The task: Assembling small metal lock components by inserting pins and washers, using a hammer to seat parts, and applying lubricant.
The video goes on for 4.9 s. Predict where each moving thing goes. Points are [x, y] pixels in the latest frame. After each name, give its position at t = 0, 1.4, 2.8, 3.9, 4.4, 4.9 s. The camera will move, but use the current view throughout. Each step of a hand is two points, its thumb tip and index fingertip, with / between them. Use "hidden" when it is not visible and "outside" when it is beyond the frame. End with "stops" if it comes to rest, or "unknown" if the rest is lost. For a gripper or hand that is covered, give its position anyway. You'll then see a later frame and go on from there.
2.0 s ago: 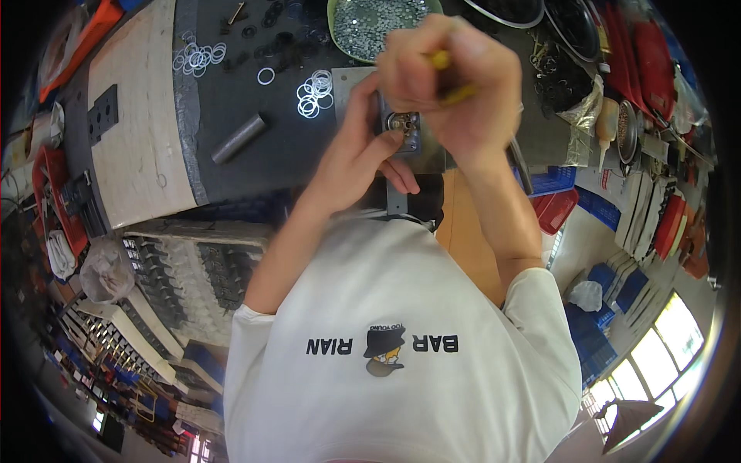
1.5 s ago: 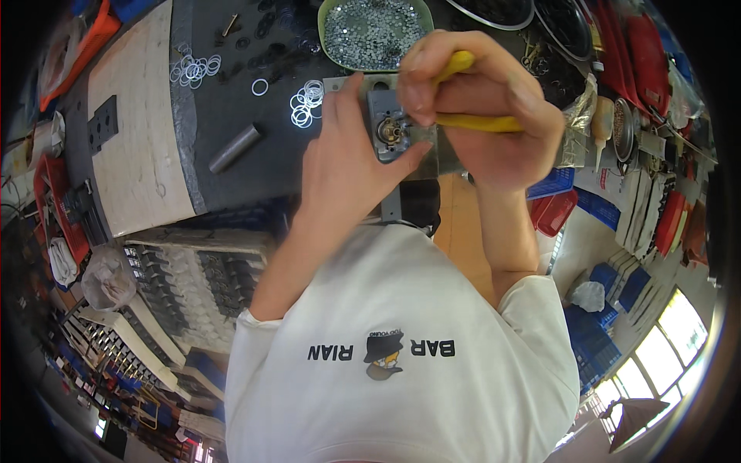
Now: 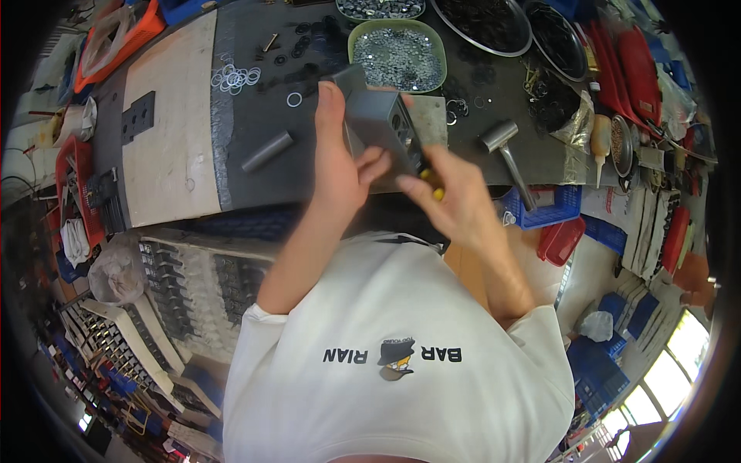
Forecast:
yellow-handled pliers: [433, 185] [454, 216] hidden hidden [621, 210] hidden
grey metal handle lock: [376, 122] [401, 152] [420, 178] [441, 192] [433, 180] [440, 180]
squeeze bottle of amber lubricant: [601, 138] [601, 138] [607, 135] [602, 135] [643, 165] [568, 180]
left hand: [308, 87]/[398, 104] [403, 181]/[404, 112] [428, 198]/[416, 150] [430, 211]/[436, 172] [423, 200]/[434, 164] [423, 198]/[438, 162]
right hand: [402, 182]/[414, 156] [418, 207]/[408, 216] [594, 129]/[597, 129] [598, 133]/[614, 138] [646, 173]/[640, 168] [579, 243]/[587, 133]

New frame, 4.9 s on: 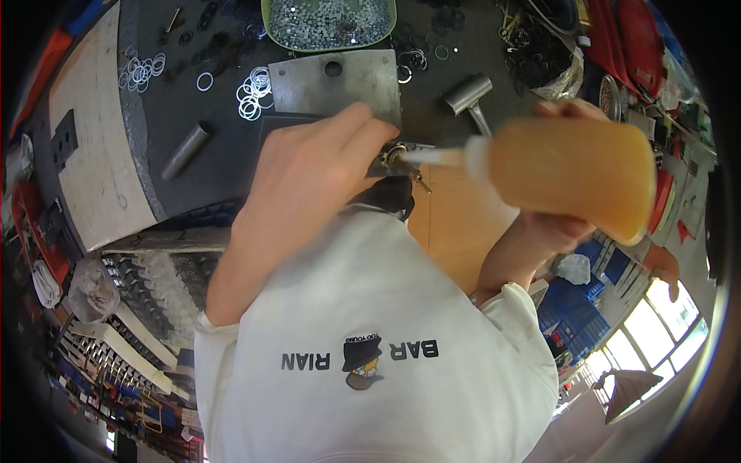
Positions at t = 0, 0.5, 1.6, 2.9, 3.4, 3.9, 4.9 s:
yellow-handled pliers: hidden hidden [598, 109] [397, 165] [340, 210] [469, 107] [455, 81]
grey metal handle lock: [391, 159] [388, 160] [362, 132] [299, 140] [237, 146] [154, 360] hidden
squeeze bottle of amber lubricant: [562, 171] [508, 161] [591, 80] [590, 88] stops
left hand: [372, 180]/[387, 138] [370, 179]/[387, 141] [375, 153]/[362, 109] [183, 140]/[323, 129] [150, 148]/[196, 100] [155, 352]/[163, 353] [237, 307]/[233, 323]
right hand: [569, 267]/[598, 122] [473, 224]/[505, 90] [583, 86]/[597, 87] [369, 175]/[361, 129] [309, 222]/[326, 179] [506, 72]/[467, 66] [491, 60]/[448, 43]

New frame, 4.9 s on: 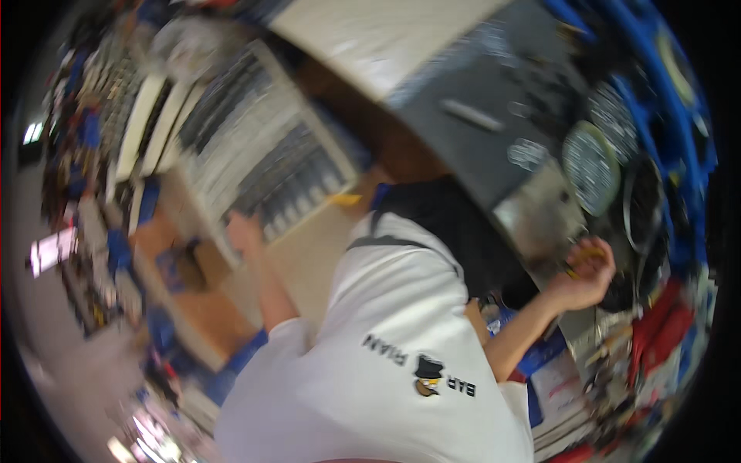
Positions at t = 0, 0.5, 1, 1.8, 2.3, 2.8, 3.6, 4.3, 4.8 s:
yellow-handled pliers: [582, 259] [625, 271] [600, 270] [542, 268] [593, 232] [594, 223] [595, 208] [565, 270] [560, 260]
grey metal handle lock: [245, 208] [199, 116] [546, 237] [552, 237] [560, 240] [560, 240] [553, 237] [541, 236] [537, 230]
left hand: [255, 212]/[235, 216] [208, 102]/[211, 104] [522, 238]/[544, 217] [545, 90]/[542, 76] [540, 79]/[538, 73] [531, 209]/[542, 204] [525, 229]/[551, 207] [524, 234]/[538, 215] [527, 237]/[538, 214]
right hand: [607, 266]/[598, 239] [625, 254]/[627, 249] [636, 270]/[643, 272] [533, 232]/[547, 223] [583, 203]/[588, 198] [613, 118]/[614, 122] [590, 192]/[594, 186] [559, 250]/[565, 244] [550, 238]/[560, 233]

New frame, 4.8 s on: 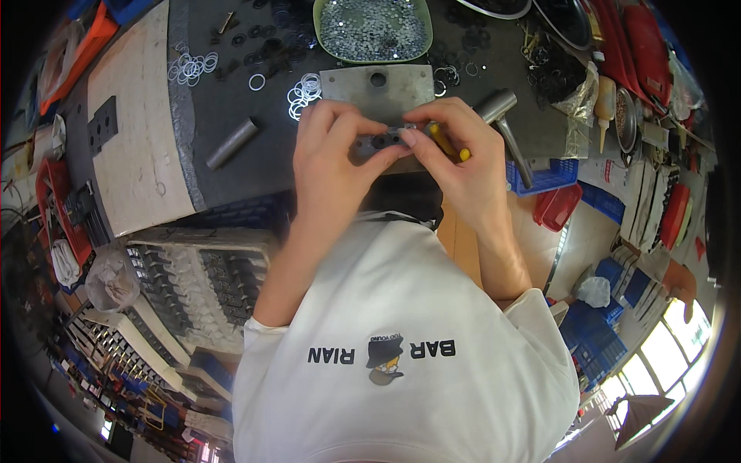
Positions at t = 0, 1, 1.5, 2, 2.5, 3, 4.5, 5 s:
yellow-handled pliers: [445, 141] [440, 144] [443, 144] [422, 171] hidden hidden hidden hidden
left hand: [396, 155]/[377, 129] [387, 150]/[373, 130] [391, 150]/[373, 131] [373, 157]/[369, 124] [343, 34]/[347, 15] [342, 31]/[339, 24] [343, 37]/[338, 26] [331, 153]/[331, 132]
right hand: [409, 137]/[414, 120] [401, 139]/[408, 122] [406, 136]/[413, 121] [379, 150]/[386, 133] [393, 18]/[385, 5] [387, 19]/[389, 15] [410, 184]/[403, 146] [417, 194]/[408, 145]

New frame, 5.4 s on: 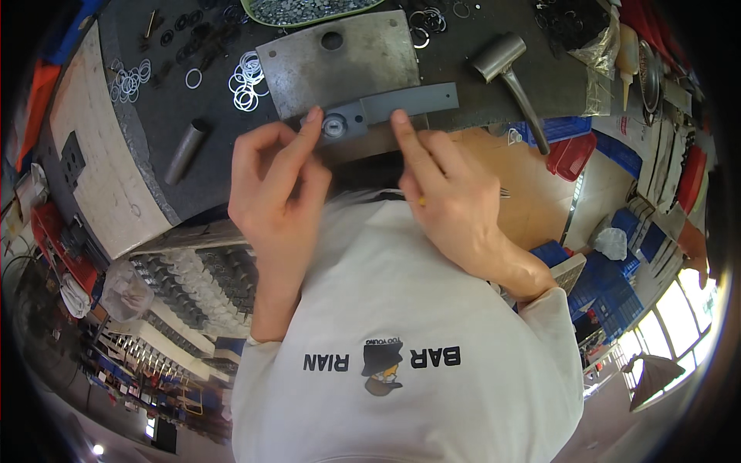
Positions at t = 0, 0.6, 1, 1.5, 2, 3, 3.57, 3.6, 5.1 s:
yellow-handled pliers: [423, 201] [498, 189] [507, 182] [485, 123] [453, 62] [424, 94] [421, 100] [418, 101] [438, 82]
grey metal handle lock: [380, 109] [382, 109] [381, 108] [384, 109] [373, 114] [380, 31] [87, 235] [86, 241] hidden
left hand: [296, 154]/[310, 114] [299, 159]/[316, 115] [306, 153]/[321, 112] [311, 150]/[322, 110] [299, 139]/[291, 119] [381, 86]/[319, 29] [100, 224]/[85, 224] [99, 226]/[84, 227] [279, 310]/[270, 318]
right hand: [409, 176]/[393, 117] [411, 176]/[382, 117] [415, 171]/[385, 121] [436, 165]/[405, 115] [425, 57]/[428, 36] [406, 4]/[364, 5] [418, 11]/[390, 7] [415, 13]/[387, 8] [424, 8]/outside

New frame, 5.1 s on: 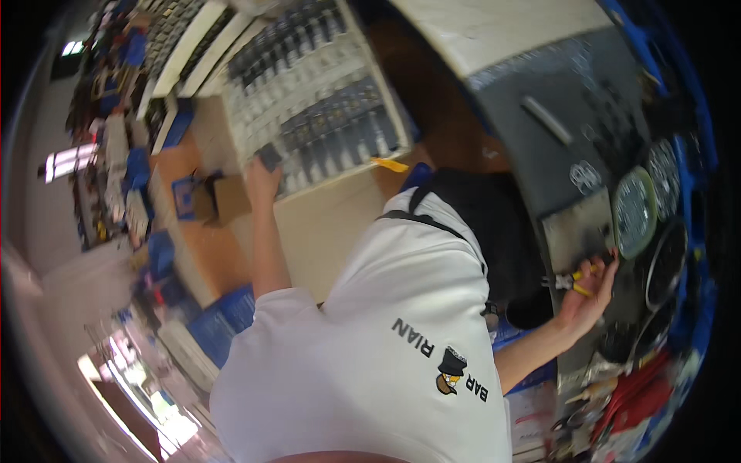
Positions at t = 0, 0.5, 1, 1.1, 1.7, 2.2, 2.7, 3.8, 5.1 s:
yellow-handled pliers: [571, 281] [567, 273] [609, 296] [593, 274] [565, 291] [564, 285] [564, 280] [576, 288] hidden
grey metal handle lock: [270, 159] [230, 119] [571, 246] [575, 240] [586, 250] [589, 259] [582, 252] [576, 249] [563, 222]
black lock cylinder: hidden [593, 244] [609, 269] [594, 249] hidden hidden [573, 238] [570, 235] hidden
left hand: [272, 170]/[258, 160] [250, 118]/[227, 107] [556, 248]/[578, 234] [555, 242]/[578, 231] [574, 157]/[590, 170] [595, 91]/[596, 82] [571, 203]/[579, 201] [558, 237]/[575, 226] [588, 198]/[599, 204]
right hand: [613, 267]/[612, 247] [607, 257]/[604, 241] [605, 269]/[612, 260] [589, 252]/[599, 243] [577, 246]/[596, 240] [563, 241]/[584, 231] [563, 241]/[579, 236] [576, 261]/[583, 261] [579, 230]/[588, 231]

